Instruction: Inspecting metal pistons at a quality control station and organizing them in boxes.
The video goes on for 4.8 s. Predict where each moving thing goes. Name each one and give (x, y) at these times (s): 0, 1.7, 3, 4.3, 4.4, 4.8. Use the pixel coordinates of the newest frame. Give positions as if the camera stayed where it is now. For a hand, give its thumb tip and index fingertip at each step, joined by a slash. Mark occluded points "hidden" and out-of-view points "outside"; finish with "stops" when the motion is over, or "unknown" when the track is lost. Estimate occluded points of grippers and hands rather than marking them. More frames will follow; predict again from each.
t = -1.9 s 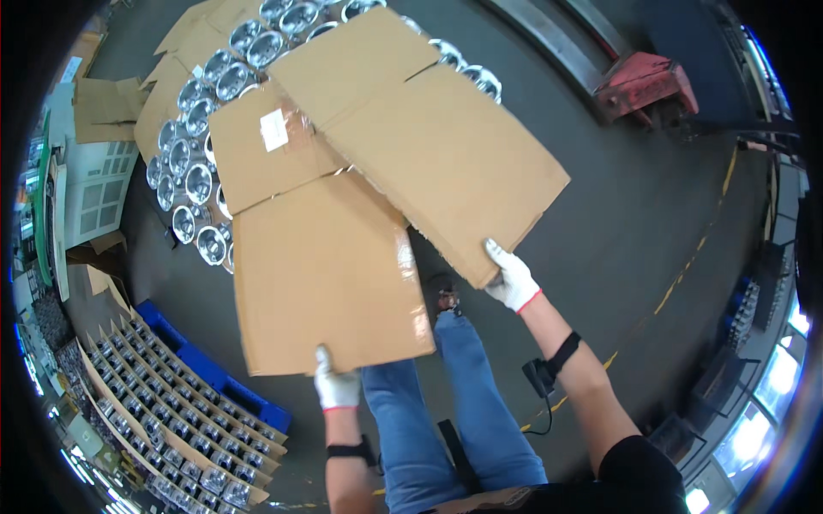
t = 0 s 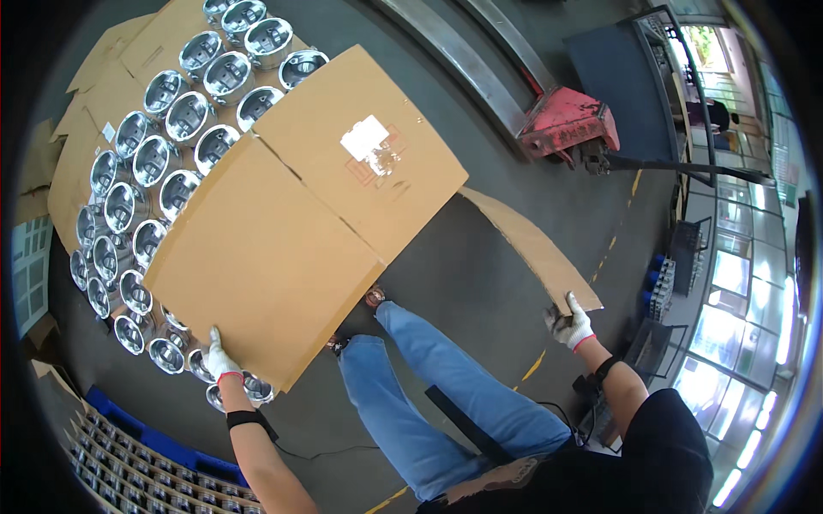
flattened cardboard sheet with white label: (302, 218) (299, 196) stops
plain flattened cardboard sheet: (534, 251) (174, 288) (194, 327) (203, 326) (186, 312) (184, 328)
left hand: (209, 330)/(203, 331) (253, 394)/(231, 380) (234, 393)/(227, 397) (269, 394)/(273, 387) (262, 387)/(265, 379) (271, 394)/(276, 381)
right hand: (570, 292)/(560, 297) (302, 375)/(305, 359) (304, 334)/(321, 318) (273, 295)/(287, 271) (262, 285)/(276, 265) (260, 313)/(273, 286)

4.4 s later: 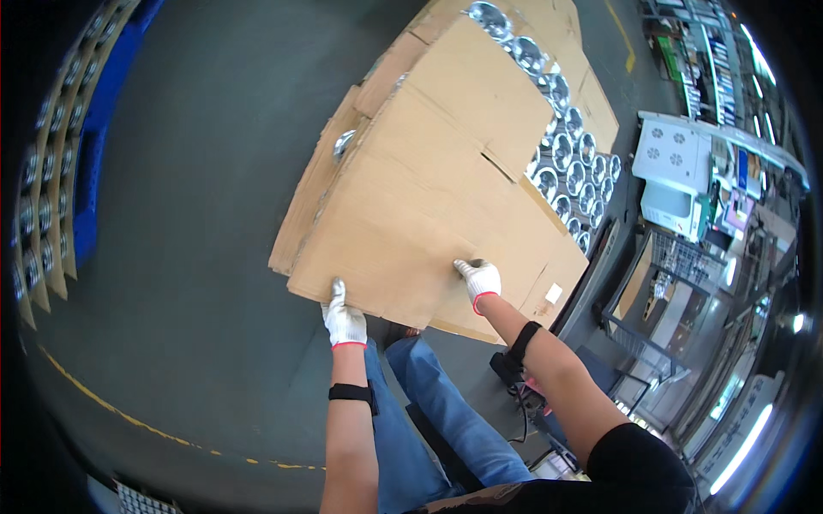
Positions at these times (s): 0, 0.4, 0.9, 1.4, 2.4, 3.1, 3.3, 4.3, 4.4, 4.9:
flattened cardboard sheet with white label: (525, 257) (525, 257) (525, 257) (468, 262) (591, 345) (587, 296) (574, 270) (537, 267) stops
plain flattened cardboard sheet: (422, 180) (410, 180) (421, 178) (411, 173) (454, 195) stops
left hand: (337, 281)/(325, 274) (305, 286)/(310, 282) (292, 281)/(297, 278) (308, 286)/(315, 290) (510, 383)/(507, 396) (610, 277)/(599, 256) (568, 200)/(549, 176) (443, 318)/(431, 303) (444, 317)/(435, 303) (423, 324)/(414, 321)
right hand: (456, 262)/(465, 267) (432, 266)/(448, 269) (428, 272)/(440, 276) (480, 331)/(457, 336) (563, 423)/(549, 416) (542, 363)/(536, 355) (487, 334)/(467, 321) (502, 345)/(496, 345) (498, 341)/(491, 343) (498, 336)/(492, 336)

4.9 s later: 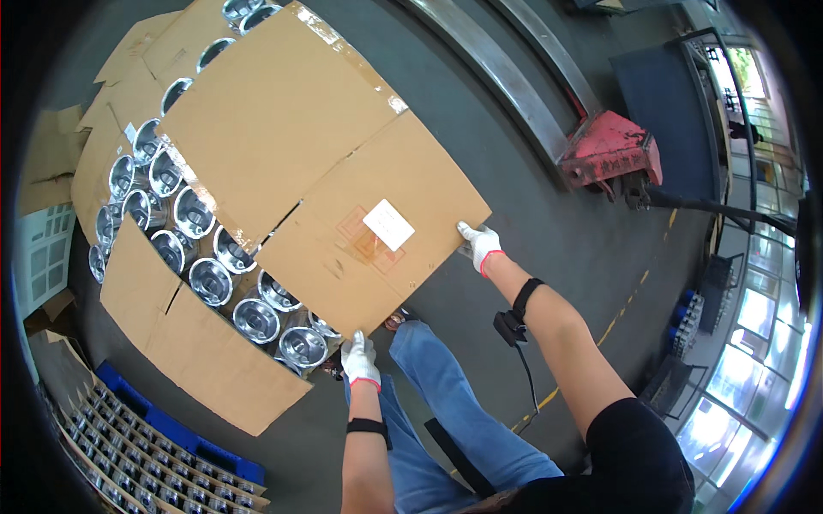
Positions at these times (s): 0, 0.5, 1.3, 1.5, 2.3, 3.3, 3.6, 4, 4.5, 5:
flattened cardboard sheet with white label: (318, 171) (330, 165) (314, 187) (308, 183) (248, 178) stops
plain flattened cardboard sheet: (189, 337) (189, 337) (189, 337) (189, 337) (193, 334) (221, 396) (231, 351) (241, 358) (249, 358) (248, 357)
left hand: (358, 332)/(355, 333) (358, 321)/(353, 323) (362, 324)/(355, 322) (366, 320)/(360, 320) (289, 384)/(305, 374) (261, 429)/(248, 409) (243, 390)/(236, 380) (243, 398)/(238, 396) (246, 397)/(242, 394) (245, 399)/(235, 397)
right hand: (459, 223)/(465, 221) (463, 223)/(468, 224) (466, 224)/(478, 227) (468, 221)/(480, 226) (345, 344)/(354, 346) (391, 329)/(386, 322) (390, 306)/(388, 307) (363, 330)/(365, 328) (363, 338)/(372, 336) (366, 341)/(380, 341)

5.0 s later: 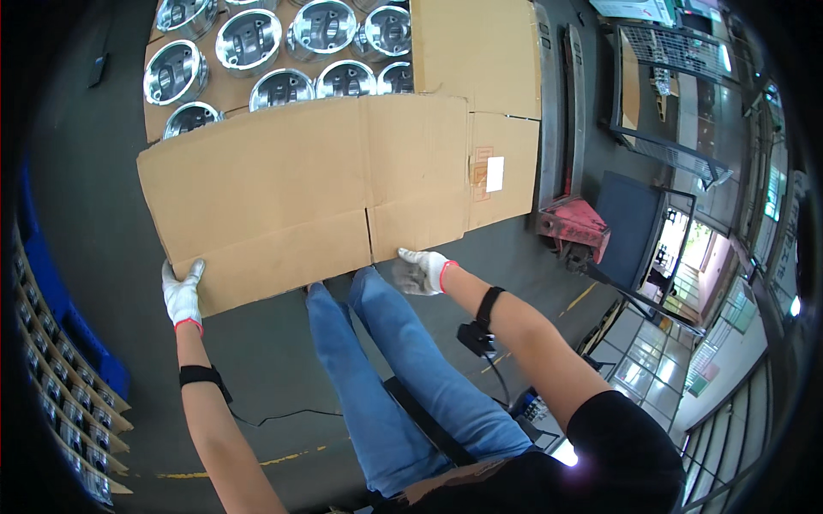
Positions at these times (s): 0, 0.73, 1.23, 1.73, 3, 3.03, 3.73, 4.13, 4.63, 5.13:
plain flattened cardboard sheet: (309, 193) (307, 178) (299, 183) (291, 202) (330, 169) (332, 169) (342, 169) (286, 134) stops
left hand: (201, 260)/(177, 254) (240, 267)/(254, 253) (243, 271)/(255, 258) (249, 286)/(252, 281) (183, 283)/(161, 283) (180, 276)/(159, 268) (184, 254)/(150, 248) (282, 448)/(252, 450) (331, 480)/(329, 474) (246, 479)/(251, 464)
right hand: (399, 251)/(397, 260) (466, 171)/(490, 165) (461, 169)/(487, 160) (464, 180)/(475, 180) (438, 189)/(471, 178) (434, 190)/(469, 178) (438, 187)/(465, 170) (501, 297)/(509, 265) (416, 248)/(426, 247) (114, 477)/(96, 438)

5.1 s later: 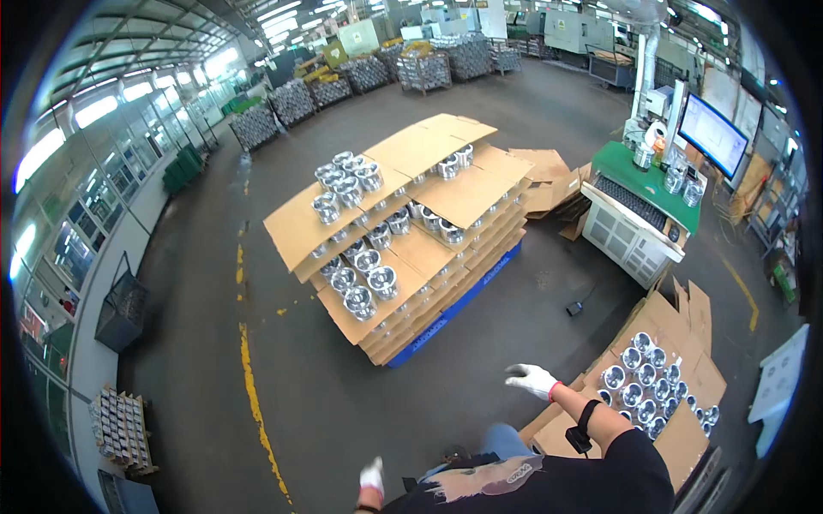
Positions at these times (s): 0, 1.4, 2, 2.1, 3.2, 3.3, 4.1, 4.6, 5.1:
shiny metal piston: (359, 302) (360, 314) hidden hidden (597, 167) (609, 167) (633, 165) (609, 141) (603, 138)
shiny metal piston: (343, 280) (338, 286) hidden hidden (620, 169) (633, 172) (655, 177) stops
shiny metal piston: (368, 263) (373, 278) (546, 268) (557, 272) (670, 235) (676, 228) (690, 200) stops
shiny metal piston: (382, 283) (387, 301) (538, 301) (546, 304) (645, 232) (651, 224) (673, 196) stops
left hand: (372, 460)/(379, 466) (359, 308)/(350, 293) (391, 283)/(387, 268) (398, 278)/(394, 262) (605, 178)/(613, 182) (620, 179)/(625, 183) (629, 170)/(635, 172) (598, 138)/(597, 136) (594, 137)/(591, 140)
right hand: (508, 380)/(511, 372) (373, 288)/(372, 290) (536, 286)/(534, 278) (546, 286)/(545, 282) (657, 231)/(665, 236) (662, 223)/(671, 227) (679, 200)/(689, 192) (626, 158)/(616, 162) (615, 146)/(604, 151)

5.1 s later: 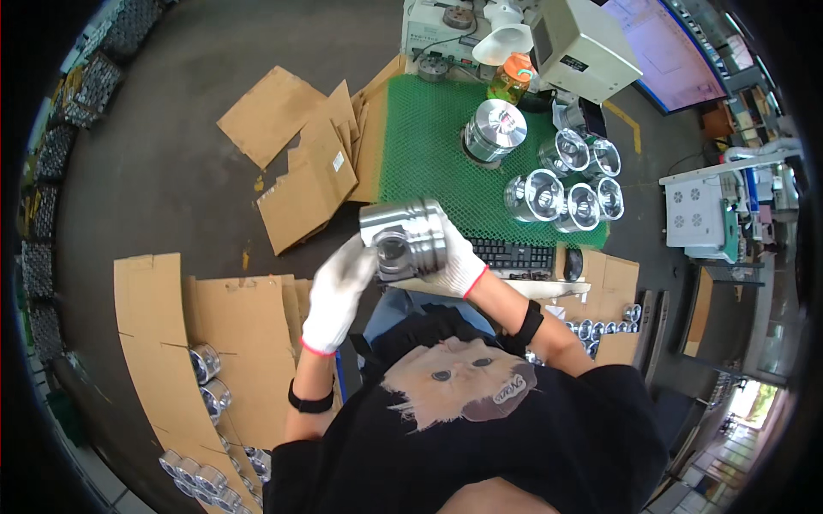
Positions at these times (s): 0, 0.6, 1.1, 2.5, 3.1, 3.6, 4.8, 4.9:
shiny metal piston: (404, 240) (352, 201) (504, 266) (487, 133) (490, 140) (493, 130) stops
shiny metal piston: (494, 131) (494, 131) (494, 131) (370, 287) (358, 289) (352, 252) (405, 235) (413, 188)
left hand: (377, 256)/(365, 237) (326, 212)/(347, 187) (438, 171)/(436, 174) (361, 303)/(358, 288) (345, 300)/(346, 286) (335, 262)/(338, 247) (349, 298)/(354, 289) (340, 307)/(349, 299)
right hand: (433, 207)/(403, 217) (472, 175)/(444, 165) (533, 252)/(515, 250) (493, 124)/(502, 108) (472, 139)/(492, 102) (472, 241)/(483, 207) (399, 250)/(400, 234) (402, 209)/(407, 198)

